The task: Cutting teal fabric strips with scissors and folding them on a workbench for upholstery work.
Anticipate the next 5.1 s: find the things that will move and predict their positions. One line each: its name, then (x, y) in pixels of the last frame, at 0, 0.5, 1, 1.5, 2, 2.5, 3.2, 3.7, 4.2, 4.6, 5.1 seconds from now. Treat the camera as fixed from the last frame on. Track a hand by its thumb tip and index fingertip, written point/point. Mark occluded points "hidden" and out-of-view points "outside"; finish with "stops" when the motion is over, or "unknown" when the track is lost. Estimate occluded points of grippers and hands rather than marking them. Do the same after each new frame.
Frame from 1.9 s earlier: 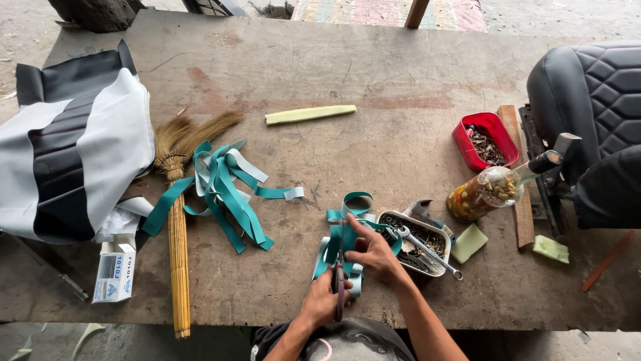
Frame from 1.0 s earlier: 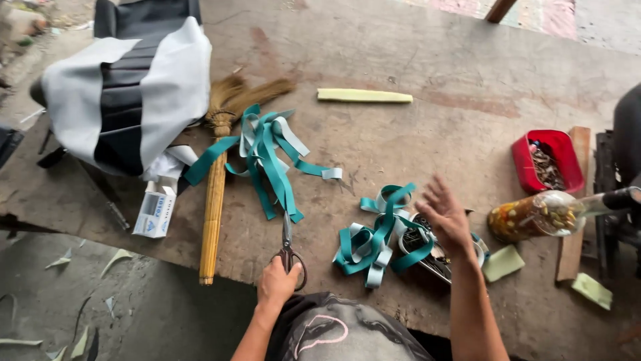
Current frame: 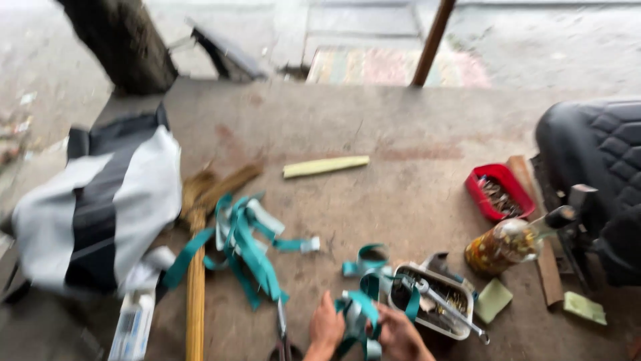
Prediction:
bundle of teal fabric strips: (359, 313) (359, 304) (359, 300) (365, 300) (368, 306) (363, 307) (306, 358) (254, 360) (325, 345) (356, 337) (354, 337)
teal fabric strip: hidden hidden hidden hidden hidden hidden hidden (383, 288) (379, 317) (389, 325) (399, 287)
left hand: (341, 311)/(327, 290) (338, 308)/(336, 309) (366, 303)/(362, 298) (362, 298)/(365, 293) (360, 301)/(362, 283) (356, 308)/(357, 297) outside (219, 353)/(213, 341) (359, 332)/(357, 326) (365, 339)/(371, 332) (358, 336)/(363, 329)
right hand: (375, 314)/(369, 306) (376, 297)/(375, 282) (357, 310)/(353, 300) (357, 335)/(343, 306) (372, 301)/(364, 296) (362, 310)/(354, 317) (353, 329)/(347, 313) (414, 305)/(418, 299) (377, 309)/(374, 300) (382, 337)/(376, 317) (410, 288)/(418, 263)

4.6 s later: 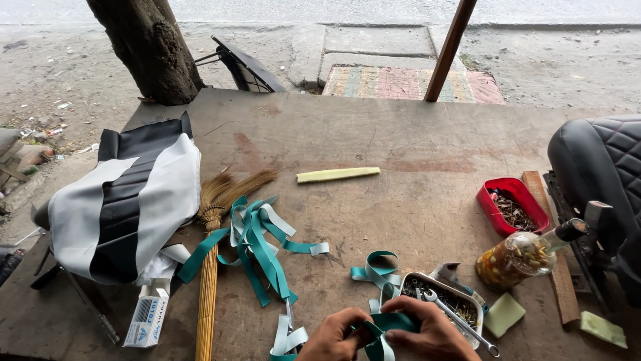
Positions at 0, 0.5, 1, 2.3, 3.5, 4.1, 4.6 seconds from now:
bundle of teal fabric strips: (361, 331) (358, 331) (366, 308) hidden (326, 319) (342, 311) (347, 306)
teal fabric strip: hidden hidden hidden (373, 348) (370, 319) (373, 331) (369, 342)
teal fabric strip: (393, 323) (404, 287) (376, 334) hidden hidden hidden hidden
left hand: (369, 335)/(375, 328) (363, 333)/(367, 325) (367, 307)/(366, 300) unknown
right hand: (385, 335)/(381, 316) (415, 288)/(423, 265) (373, 308)/(364, 315) (378, 298)/(393, 291) (359, 345)/(362, 331) (359, 297)/(357, 293) (357, 309)/(350, 282)

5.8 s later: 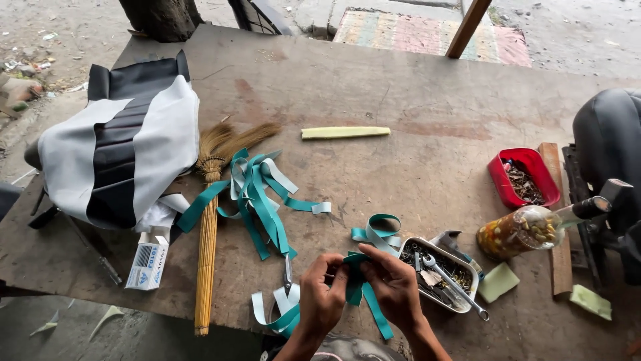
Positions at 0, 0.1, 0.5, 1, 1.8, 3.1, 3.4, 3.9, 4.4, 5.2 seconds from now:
bundle of teal fabric strips: (355, 276) (355, 275) (358, 274) (354, 279) (305, 298) (329, 290) (314, 304) (328, 284) (318, 270) (303, 279)
teal fabric strip: (381, 229) (381, 229) (381, 229) (381, 229) (381, 229) (373, 237) (358, 258) (361, 232) (350, 235) (332, 229)
teal fabric strip: (301, 206) (301, 206) (301, 206) (301, 206) (301, 206) (301, 206) (301, 206) (301, 206) (305, 208) (303, 234)
teal fabric strip: (376, 309) (376, 308) (378, 310) (378, 311) (368, 285) hidden hidden hidden hidden hidden
left hand: (346, 266)/(347, 263) (345, 265)/(346, 264) (352, 269)/(352, 260) (351, 266)/(348, 261) (279, 290)/(276, 275) (333, 286)/(334, 282) (362, 305)/(361, 297) (334, 277)/(334, 280) (319, 261)/(320, 262) (308, 276)/(310, 261)
right hand: (362, 268)/(360, 248) (362, 267)/(361, 248) (368, 263)/(366, 250) (360, 271)/(355, 257) (376, 246)/(385, 228) (382, 251)/(373, 241) (374, 297)/(361, 268) (343, 252)/(335, 231) (334, 211)/(329, 209) (312, 276)/(313, 277)

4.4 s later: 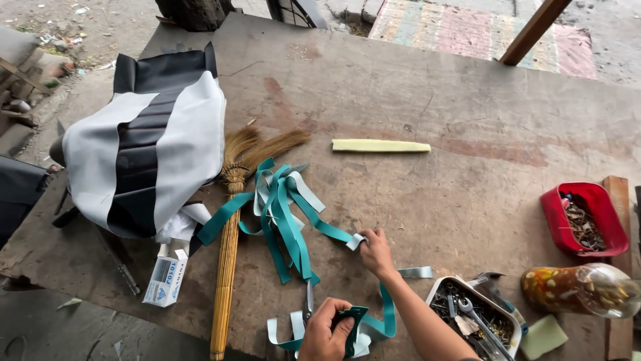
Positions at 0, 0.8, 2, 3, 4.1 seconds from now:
bundle of teal fabric strips: (349, 323) (338, 355) outside outside outside
teal fabric strip: (389, 291) (378, 302) hidden hidden hidden
teal fabric strip: (333, 232) (339, 304) (326, 309) (353, 325) (338, 330)
teal fabric strip: (290, 231) (290, 231) (316, 221) (445, 312) outside
left hand: (351, 313)/(351, 312) (344, 353)/(346, 331) outside outside outside/(392, 357)
right hand: (364, 239)/(359, 234) (350, 358)/(349, 354) (345, 251)/(346, 245) (479, 313)/(464, 272) (425, 354)/(426, 316)

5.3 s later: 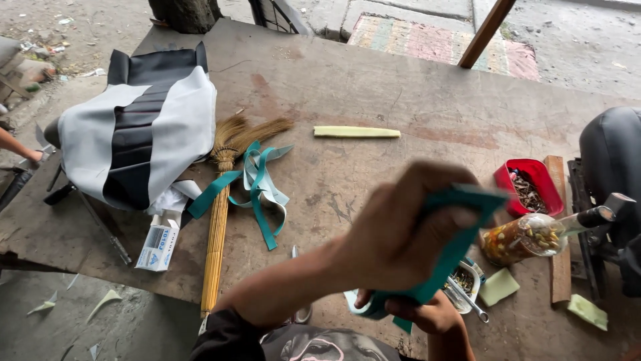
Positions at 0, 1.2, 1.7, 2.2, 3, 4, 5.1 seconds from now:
bundle of teal fabric strips: (441, 256) (413, 227) (401, 287) (416, 267) (441, 287) (397, 280) (406, 285)
teal fabric strip: hidden (288, 177) (270, 193) (386, 238) (414, 291) hidden hidden
teal fabric strip: hidden hidden hidden (278, 214) (278, 214) (328, 213) hidden
left hand: (467, 220)/(467, 188) (425, 191)/(421, 175) (275, 217)/(286, 211) (378, 233)/(375, 246) (373, 306)/(372, 303) (328, 220)/(325, 203) (302, 228)/(308, 221)
right hand: (391, 305)/(367, 298) (401, 245)/(392, 259) (404, 277)/(393, 286) (411, 263)/(398, 240) (519, 269)/(495, 268) (409, 263)/(388, 264) (445, 262)/(433, 273)

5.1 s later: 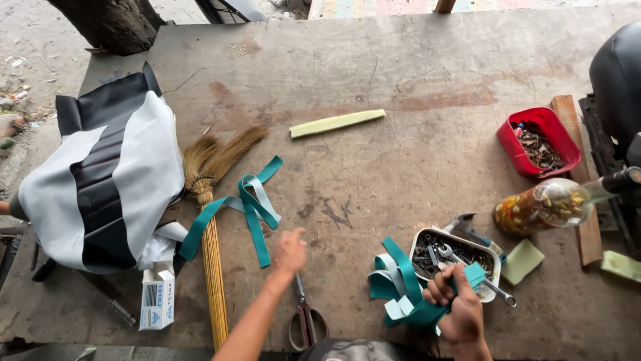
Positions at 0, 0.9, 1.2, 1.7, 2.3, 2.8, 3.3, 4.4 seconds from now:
bundle of teal fabric strips: (421, 296) (424, 294) (425, 297) (430, 288) (432, 272) (452, 305) (448, 315) (418, 299)
teal fabric strip: (260, 201) (404, 278) (409, 278) hidden hidden hidden hidden hidden
teal fabric strip: (252, 219) (252, 219) (252, 219) (252, 219) (263, 202) (346, 279) (417, 346) hidden
left hand: (301, 243)/(307, 233) (399, 273)/(405, 269) (421, 291)/(413, 282) (339, 267)/(339, 270) (272, 252)/(261, 251) (328, 273)/(325, 247) (387, 307)/(371, 323) (337, 251)/(331, 240)
right hand: (459, 263)/(447, 278) (413, 289)/(399, 266) (418, 289)/(399, 271) (468, 263)/(442, 268) (455, 248)/(443, 262) (452, 306)/(443, 299) (425, 320)/(429, 302) (405, 297)/(398, 293)

